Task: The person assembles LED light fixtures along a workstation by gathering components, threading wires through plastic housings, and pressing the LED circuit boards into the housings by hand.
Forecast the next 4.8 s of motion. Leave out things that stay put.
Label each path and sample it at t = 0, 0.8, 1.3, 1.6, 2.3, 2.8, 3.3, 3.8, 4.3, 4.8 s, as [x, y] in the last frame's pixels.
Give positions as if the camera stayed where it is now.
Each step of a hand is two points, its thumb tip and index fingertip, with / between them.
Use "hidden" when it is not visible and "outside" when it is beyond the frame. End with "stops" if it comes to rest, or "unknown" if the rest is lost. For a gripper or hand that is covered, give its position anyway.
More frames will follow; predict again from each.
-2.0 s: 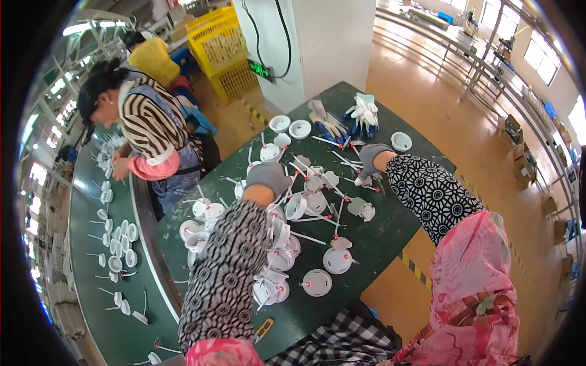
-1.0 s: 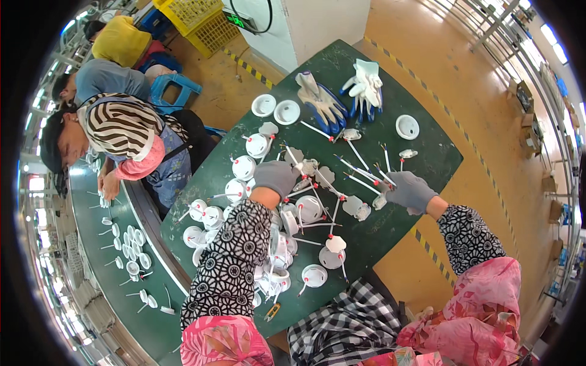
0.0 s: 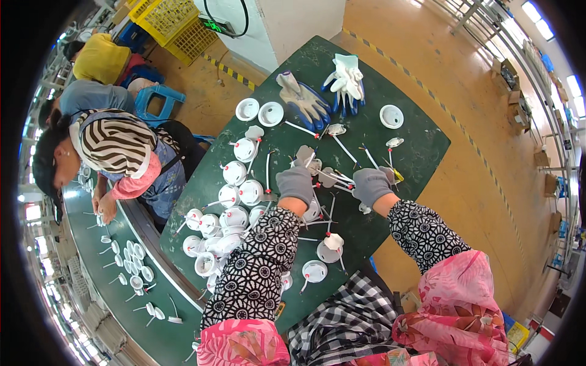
bunch of wired LED boards: [311, 167] [335, 151] [350, 141] [355, 138] [115, 292] [185, 252] [190, 268] [189, 258] stops
pile of wired white light fixtures: [233, 238] [233, 238] [233, 238] [233, 238] [233, 238] [233, 238] [233, 238] [233, 238] [259, 258] [282, 222]
LED board with white wire: [370, 181] [391, 161] [376, 167] [419, 206] [250, 251] [297, 205] [317, 137] hidden hidden hidden
left hand: [310, 184]/[297, 170] [329, 166]/[322, 166] [361, 154]/[364, 156] [371, 159]/[373, 162] [120, 285]/[127, 282] [189, 245]/[190, 249] [189, 254]/[175, 248] [197, 318]/[193, 311] [247, 289]/[231, 280] [276, 263]/[255, 254]
right hand: [358, 188]/[361, 186] [374, 165]/[380, 158] [360, 172]/[354, 163] [395, 200]/[384, 185] [240, 261]/[234, 258] [280, 215]/[278, 208] [313, 139]/[320, 130] [178, 258]/[173, 251] [211, 237]/[204, 233] [237, 208]/[228, 204]

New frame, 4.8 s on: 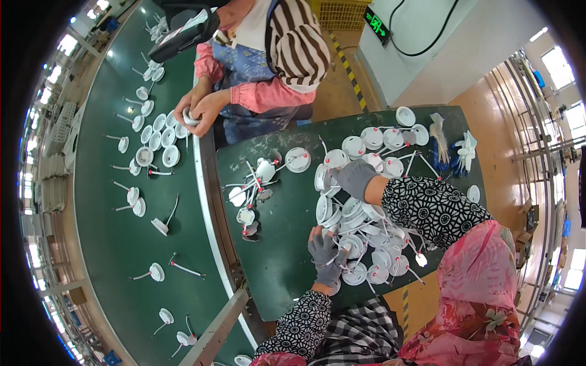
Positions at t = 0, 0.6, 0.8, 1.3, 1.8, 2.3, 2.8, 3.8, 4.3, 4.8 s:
pile of wired white light fixtures: [366, 215] [362, 211] [356, 209] [353, 212] [366, 223] stops
empty white round housing: [405, 116] [405, 116] [405, 116] [405, 116] [405, 116] [400, 118] [399, 110] [475, 175] stops
empty white round housing: [419, 135] [419, 135] [419, 135] [419, 135] [419, 135] [409, 135] [415, 127] [481, 206] [476, 205] [476, 205]
LED board with white wire: hidden [445, 265] [478, 232] [436, 263] [464, 203] hidden hidden [489, 205] [467, 178] [389, 102]
left hand: [347, 246]/[333, 227] [289, 208]/[281, 193] [287, 183]/[285, 171] [310, 167]/[310, 161] [353, 141]/[349, 133] [395, 128]/[405, 110] [396, 122]/[404, 106] [463, 168]/[473, 147] [478, 122]/[471, 110] [322, 104]/[315, 103]
right hand: [348, 179]/[340, 169] [437, 266]/[431, 256] [475, 227]/[473, 222] [431, 254]/[436, 254] [455, 196]/[464, 184] [414, 151]/[406, 128] [416, 130]/[416, 123] [481, 204]/[491, 197] [463, 177]/[466, 169] [389, 113]/[383, 109]

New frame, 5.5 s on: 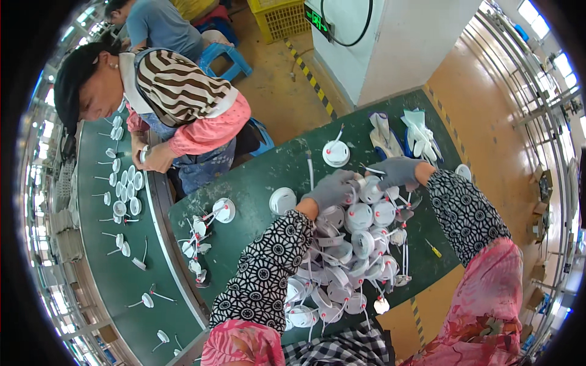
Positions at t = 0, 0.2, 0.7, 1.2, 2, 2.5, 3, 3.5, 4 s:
pile of wired white light fixtures: [346, 247] [331, 253] [338, 248] [322, 254] [322, 254] [322, 254] [322, 254] [334, 245] [344, 245]
LED board with white wire: [385, 173] [382, 116] [344, 153] [361, 153] [387, 154] [373, 259] [351, 335] [369, 320] [388, 303]
wired white light fixture: [223, 210] [223, 210] [223, 210] [223, 196] [314, 177] [303, 174] stops
wired white light fixture: [336, 154] [336, 154] [336, 154] [303, 137] [353, 161] stops
left hand: [353, 184]/[354, 176] [304, 166]/[307, 158] [326, 200]/[328, 189] [231, 201]/[230, 196] [323, 172]/[321, 162] [331, 169]/[323, 155] [268, 337]/[251, 315] [306, 348]/[294, 328] [348, 317]/[329, 299]
right hand: [380, 187]/[369, 172] [368, 130]/[370, 122] [327, 169]/[342, 160] [315, 136]/[319, 121] [378, 161]/[376, 150] [411, 311]/[410, 302] [342, 343]/[334, 340] [360, 336]/[355, 330] [378, 311]/[375, 307]

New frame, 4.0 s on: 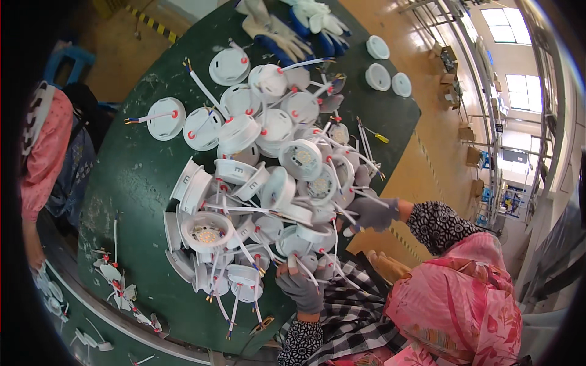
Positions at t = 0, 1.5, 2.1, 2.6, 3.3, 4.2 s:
pile of wired white light fixtures: [270, 183] [290, 162] [282, 163] [271, 180] [277, 186] [296, 161]
LED board with white wire: [357, 220] [350, 224] [352, 232] [360, 262] [339, 250] [256, 324]
wired white light fixture: [166, 119] [166, 119] [202, 71] hidden hidden hidden
left hand: [326, 261]/[291, 255] [230, 235]/[210, 216] [208, 80]/[214, 60] [244, 314]/[206, 306] [251, 250]/[214, 246] outside/[222, 362]
right hand: [353, 234]/[345, 231] [332, 239]/[322, 224] [340, 245]/[329, 236] [349, 274]/[337, 273] [330, 260]/[316, 257] [243, 335]/[240, 331]

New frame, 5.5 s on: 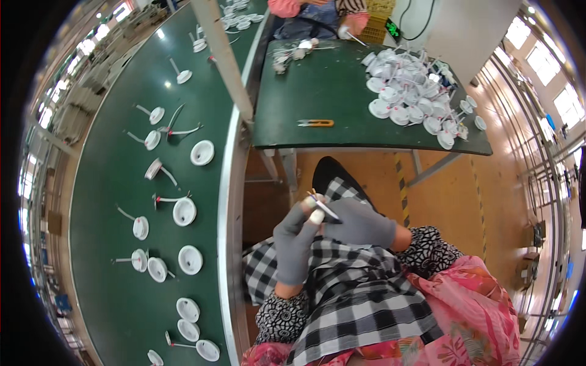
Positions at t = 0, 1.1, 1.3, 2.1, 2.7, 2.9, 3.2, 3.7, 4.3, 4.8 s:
LED board with white wire: [334, 217] [242, 302] [219, 289] [222, 236] [223, 223] [226, 153] [234, 145] [211, 136] [191, 172] [206, 151]
empty white round housing: [208, 350] [208, 350] [208, 350] [208, 350] [208, 350] [208, 350] [208, 350] [208, 350] outside outside
empty white round housing: [189, 329] [189, 329] [189, 329] [189, 329] [189, 329] [189, 329] [189, 329] [189, 329] [189, 329] [210, 334]
left hand: [318, 211]/[318, 197] [189, 319]/[201, 308] [196, 308]/[187, 291] [196, 299]/[178, 288] [213, 267]/[212, 258] [173, 252]/[160, 245] [150, 188]/[137, 182] [208, 305]/[176, 321] outside [221, 328]/[201, 326]
right hand: [320, 228]/[324, 222] [230, 303]/[251, 307] [215, 295]/[228, 296] [213, 231]/[223, 246] [219, 212]/[223, 225] [228, 144]/[230, 157] [235, 134]/[236, 146] [214, 130]/[212, 138] [195, 161]/[188, 171] [210, 147]/[200, 158]

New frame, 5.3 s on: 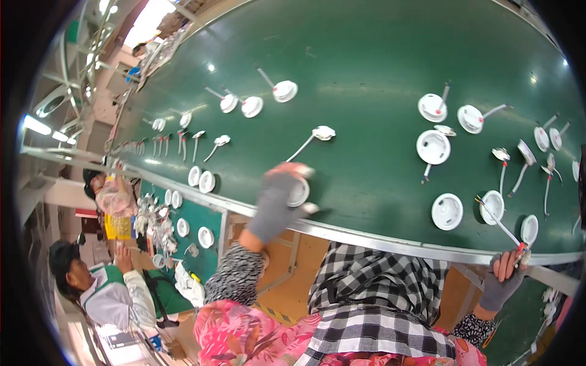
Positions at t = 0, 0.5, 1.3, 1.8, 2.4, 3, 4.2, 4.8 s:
LED board with white wire: [521, 253] [521, 258] [526, 281] [523, 297] [515, 263] [480, 242] [481, 277] [463, 257]
empty white round housing: [295, 191] [256, 142] stops
empty white round housing: [447, 211] [447, 208] hidden hidden [237, 163] stops
empty white round housing: [492, 208] [492, 208] [467, 202] [387, 185] [281, 166] stops
empty white round housing: [529, 230] [529, 230] [529, 230] [529, 230] [470, 245] [451, 253] [421, 222] [415, 222]
left hand: [305, 199]/[303, 172] [438, 235]/[453, 195] [468, 217]/[483, 198] [508, 236]/[534, 208] [458, 259]/[484, 212] [439, 269]/[462, 209] [423, 244]/[426, 198] [410, 237]/[422, 200]
right hand: [525, 260]/[521, 249] [527, 266]/[524, 253] [532, 285]/[522, 287] [527, 304]/[519, 297] [521, 269]/[510, 263] [485, 245]/[476, 238] [482, 286]/[475, 277] [466, 259]/[457, 259]

